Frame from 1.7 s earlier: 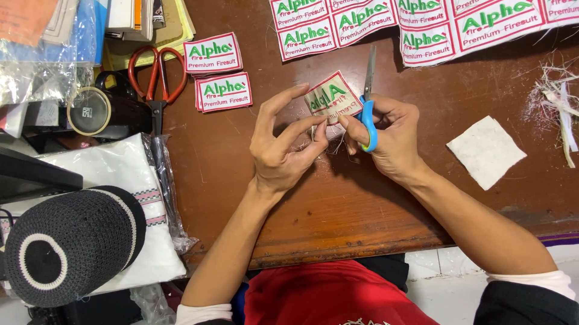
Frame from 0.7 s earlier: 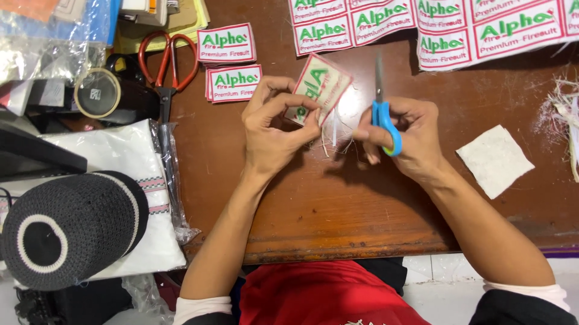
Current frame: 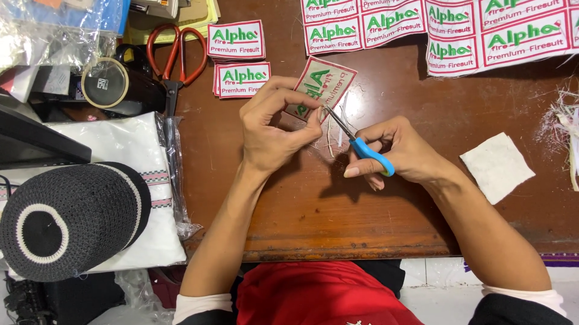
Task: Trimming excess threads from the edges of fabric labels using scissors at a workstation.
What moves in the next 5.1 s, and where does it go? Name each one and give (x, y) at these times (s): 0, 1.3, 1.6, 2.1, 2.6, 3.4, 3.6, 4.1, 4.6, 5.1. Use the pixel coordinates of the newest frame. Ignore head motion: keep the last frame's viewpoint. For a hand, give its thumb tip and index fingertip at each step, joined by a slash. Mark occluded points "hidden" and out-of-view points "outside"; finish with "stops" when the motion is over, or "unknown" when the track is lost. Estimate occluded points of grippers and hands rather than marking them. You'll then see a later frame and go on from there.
blue-handled scissors: (354, 141) (352, 143) (357, 151) (356, 137) (357, 136) (381, 114) (366, 132) (362, 133) stops
embroidered Alpha fabric label: (319, 89) (318, 94) (313, 88) (324, 92) (323, 95) (322, 99) (321, 105) (326, 113) (329, 109) (330, 110)
left hand: (320, 109)/(316, 107) (319, 110)/(315, 109) (311, 106)/(311, 102) (322, 108)/(318, 95) (324, 110)/(322, 92) (326, 112)/(313, 66) (325, 112)/(323, 80) (327, 120)/(332, 93) (336, 117)/(330, 75) (332, 117)/(332, 84)
right hand: (346, 176)/(356, 172) (346, 181)/(352, 172) (355, 194)/(358, 180) (349, 175)/(356, 166) (348, 173)/(356, 166) (364, 148)/(361, 140) (352, 172)/(355, 159) (350, 171)/(356, 161) (354, 166)/(351, 160) (357, 164)/(353, 160)

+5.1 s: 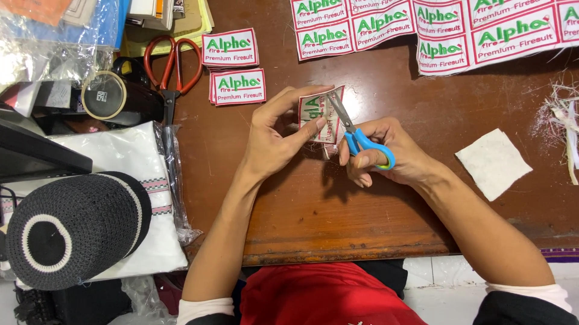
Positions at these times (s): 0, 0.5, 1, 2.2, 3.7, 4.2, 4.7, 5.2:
blue-handled scissors: (352, 131) (356, 126) (377, 98) (362, 113) (361, 111) (359, 113) (367, 107) (362, 111)
embroidered Alpha fabric label: (321, 114) (319, 112) (345, 140) (343, 143) (343, 141) (342, 142) (349, 143) (348, 147)
left hand: (324, 120)/(322, 88) (328, 122)/(319, 84) (351, 141)/(348, 101) (336, 124)/(335, 125) (338, 123)/(339, 119) (335, 122)/(337, 120) (344, 125)/(346, 121) (349, 129)/(351, 126)
right hand: (350, 165)/(347, 161) (347, 161)/(344, 153) (353, 122)/(358, 117) (342, 131)/(348, 130) (342, 130)/(346, 123) (342, 131)/(346, 124) (347, 124)/(349, 122) (346, 127)/(353, 127)

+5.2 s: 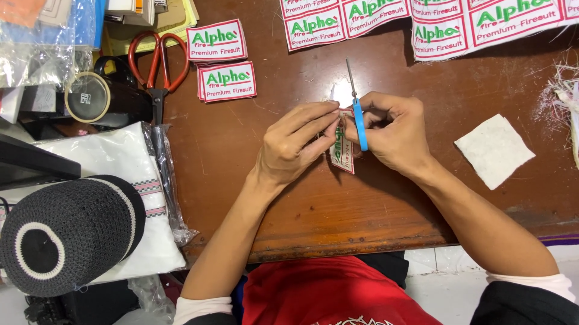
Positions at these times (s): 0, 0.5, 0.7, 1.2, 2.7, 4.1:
blue-handled scissors: (356, 102) (354, 103) (354, 103) (348, 127) (338, 127) (332, 128)
embroidered Alpha fabric label: (342, 141) (339, 143) (335, 142) (307, 120) (307, 123) (322, 110)
left hand: (342, 122)/(343, 119) (337, 121)/(335, 119) (333, 118)/(332, 117) (296, 98)/(299, 101) (302, 99)/(305, 101) (307, 95)/(305, 92)
right hand: (340, 120)/(347, 119) (338, 122)/(345, 121) (332, 122)/(339, 124) (337, 165)/(344, 157) (330, 158)/(340, 160) (321, 154)/(327, 158)

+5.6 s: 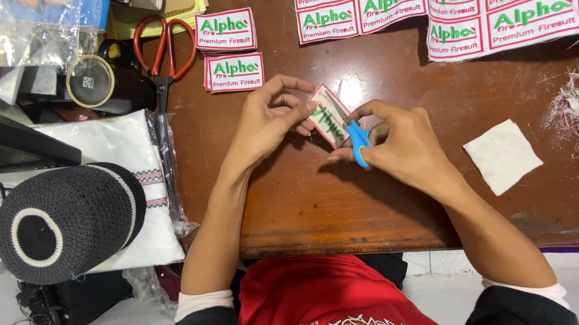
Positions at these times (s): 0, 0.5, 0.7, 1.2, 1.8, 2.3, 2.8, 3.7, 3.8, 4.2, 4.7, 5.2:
blue-handled scissors: (351, 125) (361, 111) (366, 108) (373, 102) (387, 85) (390, 83) (384, 87) (381, 98) (379, 99) (380, 97) (377, 101) (382, 96)
embroidered Alpha fabric label: (328, 116) (336, 117) (340, 121) (343, 113) (349, 95) (350, 92) (349, 122) (350, 117) stops
left hand: (316, 106)/(312, 88) (316, 102)/(321, 93) (323, 105)/(330, 93) (292, 83)/(303, 69) (359, 152)/(354, 125) (336, 123)/(332, 99) (337, 117)/(343, 107) (337, 110)/(336, 104) (342, 112)/(337, 102) (336, 109)/(337, 107) (336, 109)/(340, 107) (333, 109)/(331, 104)
right hand: (354, 154)/(345, 122) (341, 138)/(354, 112) (347, 136)/(359, 133) (355, 129)/(366, 128) (360, 109)/(375, 117) (361, 106)/(371, 106) (357, 110)/(370, 110) (349, 116)/(357, 123) (348, 118)/(356, 124) (348, 116)/(356, 123) (347, 119)/(356, 126) (352, 114)/(359, 119)

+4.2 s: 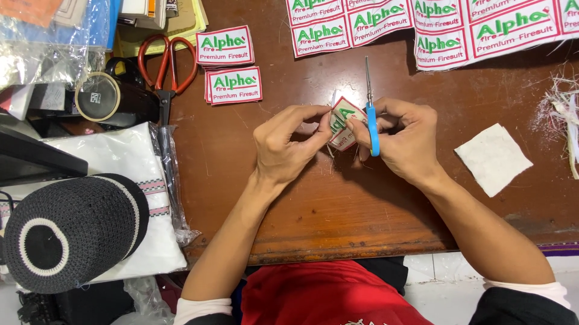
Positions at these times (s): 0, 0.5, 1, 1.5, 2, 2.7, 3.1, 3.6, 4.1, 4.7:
blue-handled scissors: (370, 105) (368, 109) (372, 104) (370, 101) (372, 106) (339, 132) stops
embroidered Alpha fabric label: (343, 124) (343, 125) (343, 125) (337, 125) (323, 112) (327, 112) stops
left hand: (330, 117)/(330, 114) (330, 116)/(333, 115) (327, 117)/(325, 112) (323, 114)/(322, 113) (303, 104)/(301, 98) (306, 105)/(305, 97) (307, 102)/(306, 97) (305, 104)/(303, 98) stops
right hand: (341, 123)/(348, 129) (340, 126)/(348, 132) (345, 121)/(351, 125) (344, 121)/(354, 126) (348, 134)/(362, 133) (328, 159)/(335, 164) (330, 152)/(335, 161) (328, 155)/(336, 164) (330, 150)/(333, 163) (330, 147)/(332, 163)

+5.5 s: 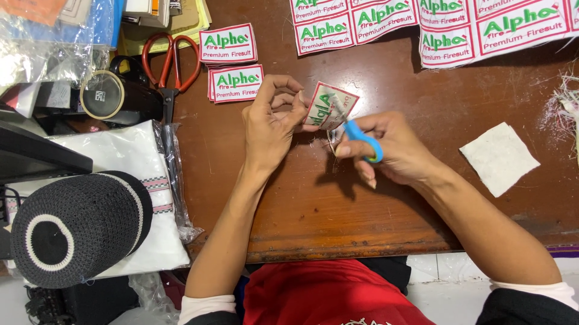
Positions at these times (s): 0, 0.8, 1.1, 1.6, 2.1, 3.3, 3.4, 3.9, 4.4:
blue-handled scissors: (348, 125) (410, 68) (414, 66) (414, 65) (400, 75) (396, 75) (399, 75) (374, 93) (371, 96)
embroidered Alpha fabric label: (329, 107) (365, 100) (366, 98) (364, 91) (352, 100) (336, 104) (331, 100) (326, 149) (322, 131)
left hand: (298, 96)/(297, 88) (328, 125)/(326, 117) (322, 129)/(331, 101) (328, 114)/(323, 103) (303, 116)/(305, 84) (328, 114)/(315, 89) (326, 103)/(318, 86) (339, 117)/(329, 146) (285, 83)/(309, 131)
right hand: (336, 149)/(341, 152) (378, 87)/(392, 101) (383, 86)/(397, 99) (384, 85)/(389, 85) (369, 95)/(376, 97) (366, 94)/(374, 100) (368, 92)/(372, 94) (351, 117)/(357, 113) (347, 119)/(351, 117)

